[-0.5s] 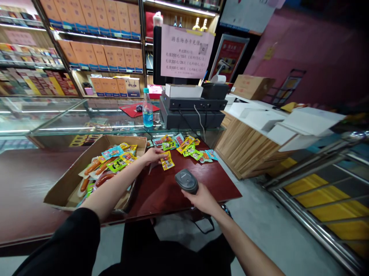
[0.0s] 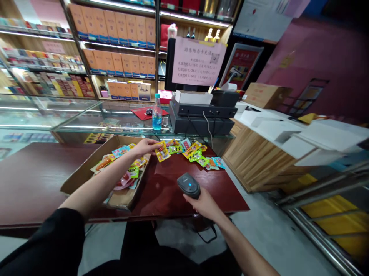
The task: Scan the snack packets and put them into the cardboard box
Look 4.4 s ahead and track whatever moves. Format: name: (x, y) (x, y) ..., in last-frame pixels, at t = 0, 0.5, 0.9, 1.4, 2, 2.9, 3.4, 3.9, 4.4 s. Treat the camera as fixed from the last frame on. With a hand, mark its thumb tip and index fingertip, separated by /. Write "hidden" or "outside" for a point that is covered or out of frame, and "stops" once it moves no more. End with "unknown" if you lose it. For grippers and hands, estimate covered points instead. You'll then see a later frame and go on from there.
gray handheld barcode scanner: (189, 186) (184, 184) (210, 191) (224, 199) (199, 187) (188, 185) (203, 190) (218, 195) (224, 198)
small yellow snack packet: (162, 152) (139, 161) hidden hidden hidden hidden hidden hidden hidden
green snack packet: (195, 156) (195, 156) (195, 156) (197, 157) (177, 163) (156, 155) (129, 162) hidden hidden
left hand: (163, 146)/(162, 146) (144, 139)/(143, 141) (190, 157)/(191, 155) (194, 163)/(193, 157) (180, 165)/(175, 161) (157, 156)/(154, 153) (139, 149)/(136, 148) (198, 164)/(198, 157) (198, 164)/(200, 162)
right hand: (185, 195)/(185, 192) (182, 194)/(182, 191) (206, 200)/(205, 198) (220, 207)/(219, 204) (195, 197)/(195, 193) (184, 194)/(185, 192) unknown

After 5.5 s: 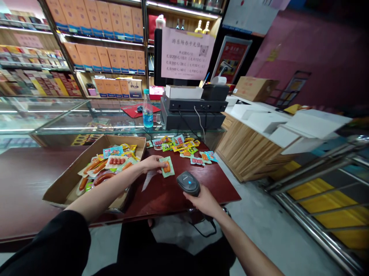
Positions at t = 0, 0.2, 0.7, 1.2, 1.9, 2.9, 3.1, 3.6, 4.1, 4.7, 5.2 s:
gray handheld barcode scanner: (189, 183) (188, 182) (184, 176) (182, 178) (181, 177) (179, 180) (178, 180) (177, 184) (193, 183) (222, 191) (216, 189)
green sausage snack packet: (167, 166) (167, 168) (165, 171) (162, 161) (164, 175) (163, 164) (165, 164) (165, 164) (137, 148) (105, 171) (105, 171)
blue sausage snack packet: (197, 161) (197, 161) (197, 161) (197, 161) (197, 161) (197, 161) (197, 161) (197, 161) (197, 161) (197, 161) (185, 169)
left hand: (170, 166)/(168, 164) (170, 167)/(169, 168) (167, 169)/(168, 171) (166, 163)/(162, 159) (163, 163)/(160, 157) (167, 161)/(164, 162) (166, 160)/(161, 160) (166, 160)/(160, 160) (140, 148)/(136, 145) (197, 160)/(194, 158) (187, 171)/(184, 169)
right hand: (185, 193)/(184, 188) (184, 190)/(184, 188) (179, 184)/(180, 180) (177, 187)/(177, 182) (177, 186)/(176, 180) (175, 189)/(174, 184) (174, 190)/(173, 184) (174, 194)/(172, 186) (188, 194)/(188, 190) (217, 197)/(215, 191) (212, 196)/(210, 190)

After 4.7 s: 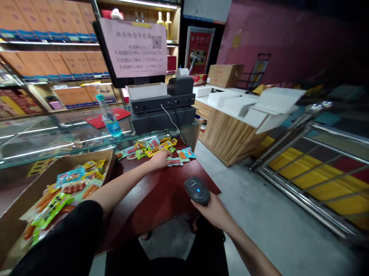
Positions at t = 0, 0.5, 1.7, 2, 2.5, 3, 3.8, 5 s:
gray handheld barcode scanner: (197, 191) (191, 191) (146, 192) (148, 194) (175, 188) (216, 189) (165, 189) (158, 194)
blue sausage snack packet: (175, 162) (163, 173) (121, 183) (121, 184) hidden hidden hidden (96, 179)
blue sausage snack packet: (189, 153) (189, 153) (189, 153) (189, 153) (189, 153) (191, 155) (133, 165) (137, 168)
green sausage snack packet: (183, 156) (183, 156) (183, 156) (183, 156) (183, 156) (165, 162) (127, 177) (120, 189)
left hand: (172, 161)/(171, 159) (164, 176)/(161, 174) (118, 187)/(123, 184) (120, 187)/(125, 183) (110, 162)/(109, 162) (192, 161)/(193, 150) (132, 166)/(132, 169) (133, 168)/(129, 165)
right hand: (192, 200)/(191, 193) (187, 201)/(186, 193) (142, 206)/(141, 193) (145, 208)/(143, 196) (173, 199)/(171, 191) (211, 196)/(209, 189) (161, 202)/(160, 192) (154, 208)/(154, 198)

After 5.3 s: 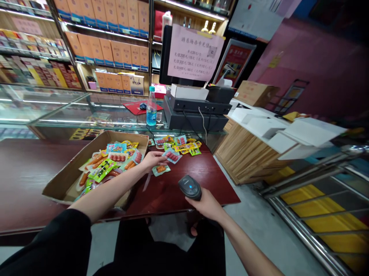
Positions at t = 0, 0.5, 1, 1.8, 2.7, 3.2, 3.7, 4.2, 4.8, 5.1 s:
gray handheld barcode scanner: (190, 188) (194, 188) (195, 184) (190, 180) (197, 184) (196, 185) (198, 185) (184, 182) (199, 187) (193, 184)
blue sausage snack packet: (172, 156) (173, 158) (173, 158) (171, 160) (172, 167) (171, 164) (172, 164) (111, 147) (114, 152) (114, 152)
green sausage snack packet: (161, 169) (161, 169) (161, 169) (161, 169) (161, 169) (161, 169) (161, 169) (161, 169) (167, 167) (169, 165)
left hand: (170, 158)/(168, 156) (172, 160)/(168, 159) (172, 159)/(166, 158) (172, 164)/(166, 161) (166, 163)/(169, 164) (168, 166)/(168, 159) (171, 166)/(168, 159) (120, 144)/(117, 139) (165, 174)/(165, 170) (173, 165)/(172, 165)
right hand: (188, 197)/(187, 191) (191, 197)/(192, 195) (192, 193)/(192, 189) (187, 191)/(185, 184) (193, 194)/(192, 188) (193, 196)/(191, 189) (194, 195)/(192, 189) (181, 192)/(179, 184) (195, 196)/(193, 188) (189, 193)/(187, 185)

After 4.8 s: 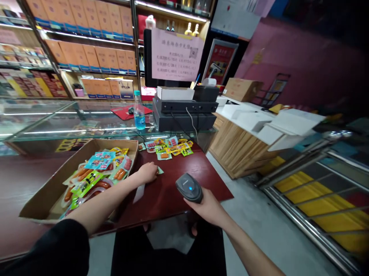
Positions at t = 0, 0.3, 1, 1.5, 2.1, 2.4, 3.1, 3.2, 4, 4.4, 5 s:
gray handheld barcode scanner: (189, 188) (183, 185) (178, 186) (179, 184) (188, 181) (213, 184) (196, 181) (189, 183) (180, 184) (170, 182) (211, 186)
green sausage snack packet: (158, 170) (159, 168) (162, 164) (143, 152) hidden hidden hidden hidden hidden hidden hidden
long yellow sausage packet: hidden hidden hidden (177, 148) (177, 148) (176, 149) (161, 165) (155, 170) (135, 162) (98, 207) (98, 207)
left hand: (157, 178)/(157, 173) (163, 167)/(163, 168) (164, 164)/(162, 162) (144, 151)/(143, 149) (149, 147)/(147, 145) (178, 151)/(177, 146) (160, 168)/(158, 166) (156, 174)/(155, 171) (135, 166)/(134, 163) (90, 163)/(90, 160) (180, 158)/(179, 155)
right hand: (186, 198)/(184, 189) (179, 195)/(178, 187) (175, 196)/(173, 188) (175, 194)/(174, 187) (186, 190)/(183, 182) (209, 191)/(207, 184) (192, 190)/(191, 185) (186, 193)/(186, 187) (178, 196)/(176, 187) (168, 193)/(165, 183) (207, 194)/(206, 187)

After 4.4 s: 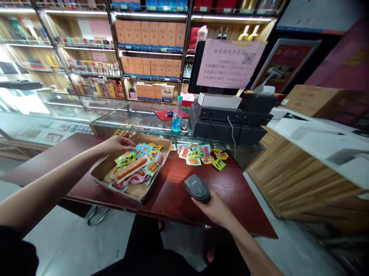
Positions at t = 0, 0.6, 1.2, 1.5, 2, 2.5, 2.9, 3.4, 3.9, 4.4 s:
gray handheld barcode scanner: (197, 189) (246, 210) (259, 216) (230, 201) (206, 193) (205, 196) (195, 193) (211, 196) (244, 207) (245, 209)
green snack packet: (219, 164) (219, 164) (218, 167) (198, 167) (183, 167) (180, 164) (123, 174) hidden hidden hidden
left hand: (136, 151)/(135, 149) (211, 168)/(210, 165) (214, 171)/(217, 163) (196, 169)/(196, 162) (180, 170)/(181, 164) (180, 170)/(178, 162) (147, 156)/(144, 150) (179, 160)/(175, 156) (210, 168)/(209, 162) (208, 165)/(209, 161)
right hand: (194, 198)/(192, 188) (240, 217)/(238, 208) (252, 223)/(249, 213) (225, 211)/(224, 202) (202, 204)/(200, 192) (200, 207)/(199, 195) (192, 205)/(191, 193) (208, 208)/(206, 196) (239, 215)/(238, 207) (240, 217)/(239, 208)

